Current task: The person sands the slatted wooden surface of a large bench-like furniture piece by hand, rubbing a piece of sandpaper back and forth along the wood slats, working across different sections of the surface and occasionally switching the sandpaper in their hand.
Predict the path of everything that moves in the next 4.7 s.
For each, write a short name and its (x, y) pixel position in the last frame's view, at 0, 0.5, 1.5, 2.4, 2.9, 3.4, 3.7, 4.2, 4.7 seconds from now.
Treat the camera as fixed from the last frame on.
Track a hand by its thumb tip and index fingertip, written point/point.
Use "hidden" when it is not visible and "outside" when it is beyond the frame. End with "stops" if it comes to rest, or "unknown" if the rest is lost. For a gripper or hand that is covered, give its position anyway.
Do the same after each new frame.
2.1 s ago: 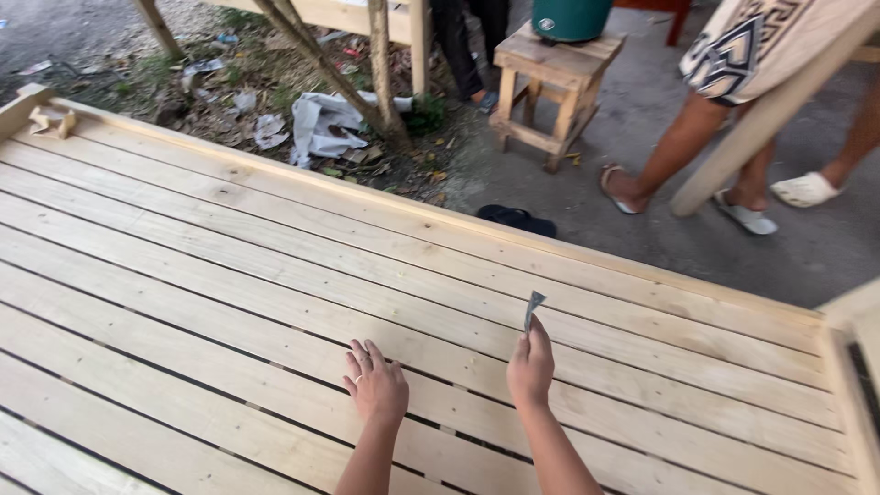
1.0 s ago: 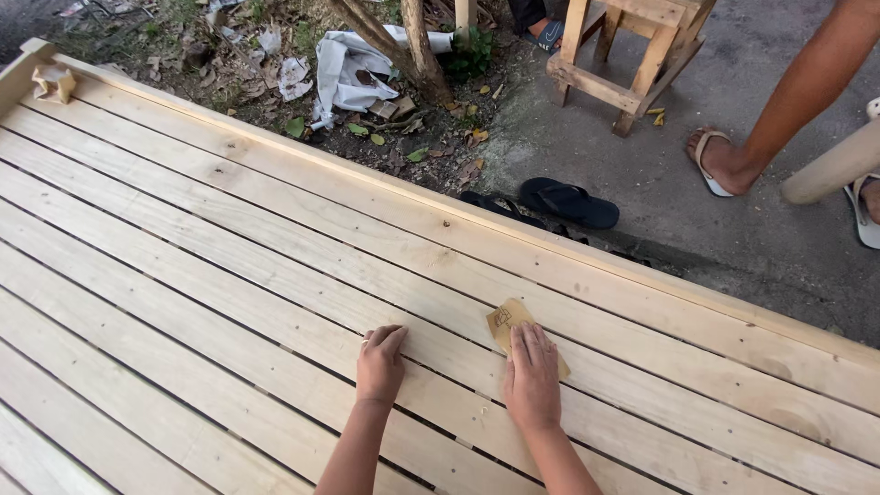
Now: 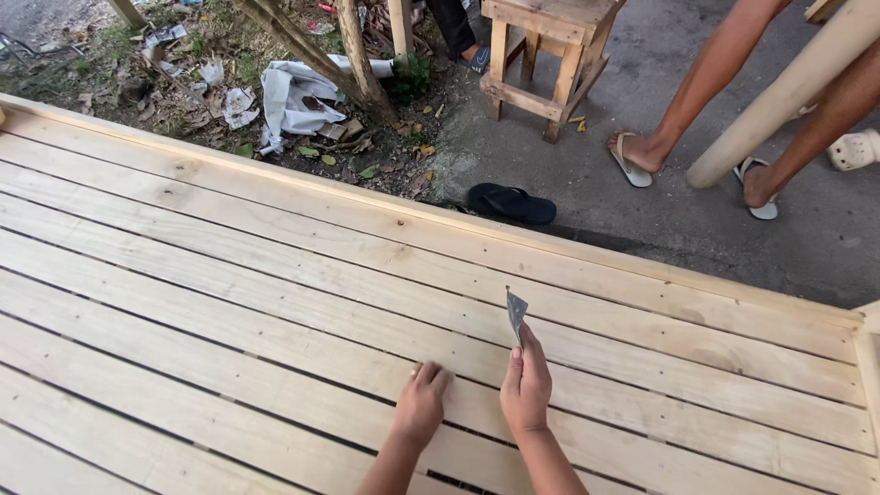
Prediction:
sandpaper sheet, dark gray with tan backing: (517, 318) (541, 338) (528, 322) (378, 268) (411, 261) (453, 267) (554, 316) (482, 308) (479, 309)
left hand: (434, 391)/(447, 379) (424, 331)/(423, 310) (476, 273)/(467, 243) (346, 341)/(319, 318) (368, 332)/(332, 313) (366, 329)/(329, 309) (379, 306)/(344, 288) (394, 291)/(383, 255) (392, 302)/(389, 269)
right hand: (518, 349)/(521, 323) (538, 362)/(540, 339) (527, 348)/(526, 344) (385, 280)/(376, 258) (410, 280)/(400, 255) (451, 284)/(441, 262) (537, 326)/(545, 304) (466, 320)/(475, 297) (462, 322)/(471, 296)

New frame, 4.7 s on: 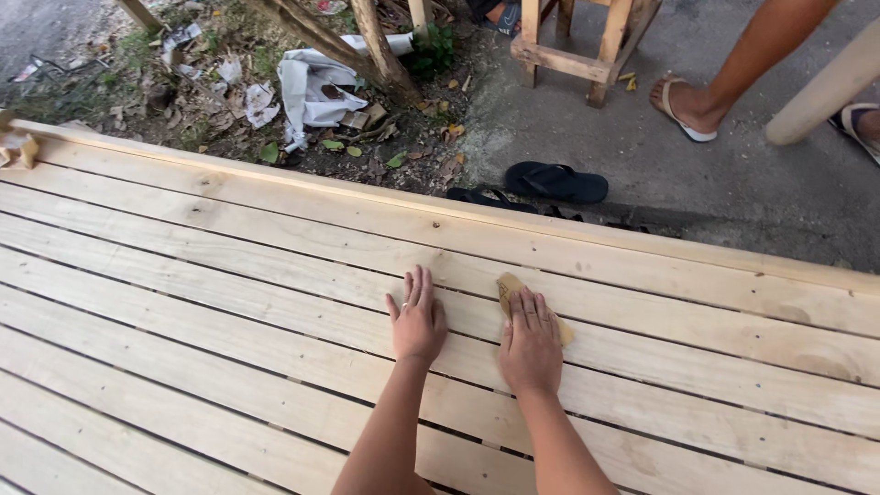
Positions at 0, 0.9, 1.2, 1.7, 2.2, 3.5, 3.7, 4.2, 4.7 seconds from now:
sandpaper sheet, dark gray with tan backing: (528, 307) (528, 308) (530, 309) (364, 238) (578, 300) (458, 224) (446, 239) (456, 245) (470, 258)
left hand: (433, 304)/(428, 269) (450, 311)/(446, 286) (366, 318)/(330, 296) (373, 332)/(338, 308) (376, 327)/(340, 304) (381, 323)/(346, 299) stops
right hand: (510, 322)/(518, 293) (511, 325)/(519, 296) (512, 330)/(520, 299) (350, 252)/(346, 230) (563, 322)/(554, 295) (467, 218)/(476, 218) (461, 261)/(469, 240) (486, 254)/(478, 249) (506, 263)/(484, 256)

